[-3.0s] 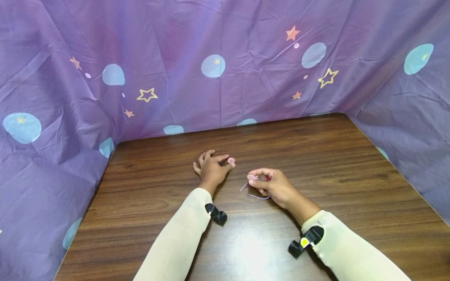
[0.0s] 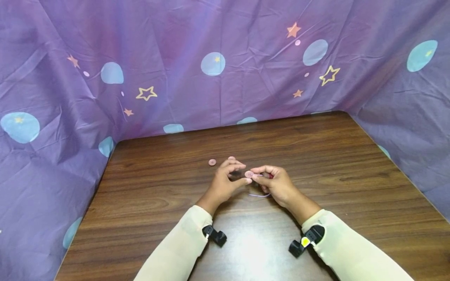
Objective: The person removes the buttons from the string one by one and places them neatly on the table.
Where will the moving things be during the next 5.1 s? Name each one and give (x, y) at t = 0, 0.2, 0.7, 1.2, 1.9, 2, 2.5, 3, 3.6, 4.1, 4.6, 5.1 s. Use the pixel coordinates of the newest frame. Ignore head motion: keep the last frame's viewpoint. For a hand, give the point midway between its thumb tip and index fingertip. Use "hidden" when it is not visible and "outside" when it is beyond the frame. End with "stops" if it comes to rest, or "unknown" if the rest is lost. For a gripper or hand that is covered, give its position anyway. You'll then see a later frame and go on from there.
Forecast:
purple string: (262, 195) (261, 195) (261, 195) (261, 195) (263, 195) (263, 195) (267, 193) (259, 168) (260, 166) stops
pink button: (249, 174) (248, 174) (249, 174) (247, 174) (246, 171) (246, 171) (245, 171) (245, 171) (245, 171) (242, 166) (243, 158) (243, 153)
left hand: (253, 172) (254, 173) (256, 174) (255, 173) (253, 171) (253, 171) (252, 171) (252, 171) (252, 170) (249, 166) (250, 158) (250, 153)
right hand: (257, 173) (257, 174) (257, 173) (257, 174) (259, 171) (259, 171) (263, 170) (270, 167) stops

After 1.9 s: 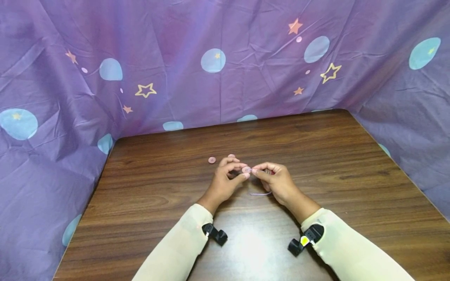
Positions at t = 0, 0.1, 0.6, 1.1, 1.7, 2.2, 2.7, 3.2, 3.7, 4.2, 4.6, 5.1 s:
purple string: (263, 194) (263, 194) (266, 191) (259, 166) (260, 164) (263, 164) (264, 164) (263, 165) (263, 166) (263, 167) (266, 167) (274, 165)
pink button: (246, 169) (246, 169) (245, 169) (245, 169) (245, 169) (242, 165) (243, 156) (243, 151) (247, 151) (251, 151) (253, 151) (254, 152)
left hand: (253, 170) (253, 170) (252, 169) (252, 169) (252, 169) (249, 164) (250, 156) (250, 151) (254, 150) (258, 150) (261, 150) (261, 151)
right hand: (259, 170) (259, 169) (263, 168) (270, 165) (274, 162) (275, 162) (274, 163) (273, 164) (272, 165) (272, 166) (277, 166) (287, 164)

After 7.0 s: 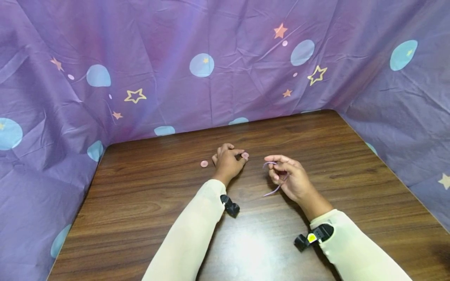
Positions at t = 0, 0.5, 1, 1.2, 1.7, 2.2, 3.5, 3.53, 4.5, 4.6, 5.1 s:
purple string: (280, 184) (279, 185) (276, 187) (277, 189) (276, 189) (275, 189) (266, 175) (265, 175) (251, 180) stops
gray-brown button: hidden hidden hidden hidden hidden hidden (253, 170) (252, 170) (237, 177) stops
left hand: (252, 154) (252, 154) (250, 153) (247, 153) (242, 154) (238, 162) (235, 170) (235, 170) (236, 175) (237, 176) (239, 179)
right hand: (276, 162) (274, 160) (270, 161) (270, 160) (272, 161) (270, 163) (257, 171) (256, 171) (244, 176) stops

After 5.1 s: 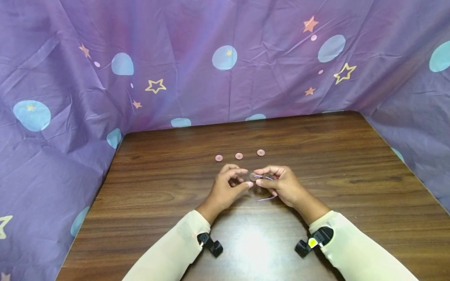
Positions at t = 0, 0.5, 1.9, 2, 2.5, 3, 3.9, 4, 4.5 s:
purple string: (269, 178) (269, 180) (265, 178) (265, 179) (255, 177) (252, 177) (255, 177) stops
gray-brown button: (252, 176) (251, 178) (248, 178) (249, 178) (243, 177) (234, 175) (222, 167) (220, 167) (218, 167)
left hand: (255, 177) (256, 178) (256, 178) (255, 178) (250, 177) (241, 176) (229, 167) (227, 167) (225, 166)

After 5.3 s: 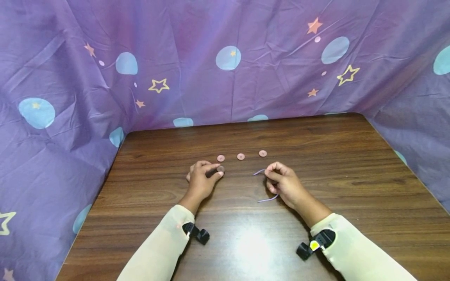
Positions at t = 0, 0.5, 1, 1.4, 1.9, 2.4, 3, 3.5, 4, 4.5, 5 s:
purple string: (263, 171) (267, 184) (272, 196) (271, 197) (263, 178) (263, 178) (262, 178) (262, 177) (262, 177) stops
right hand: (272, 172) (266, 174) (264, 174) (263, 176) (261, 177) (262, 176) (265, 176) (264, 177) stops

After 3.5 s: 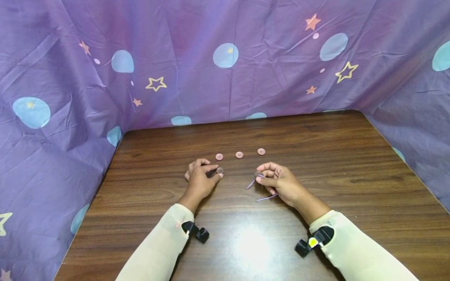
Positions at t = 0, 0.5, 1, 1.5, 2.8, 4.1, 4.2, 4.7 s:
gray-brown button: (258, 173) (257, 174) (256, 175) (255, 177) (254, 177) (251, 179) stops
left hand: (228, 170) (227, 170) (227, 169) (226, 166) (233, 166) (249, 178) (249, 178) (252, 181)

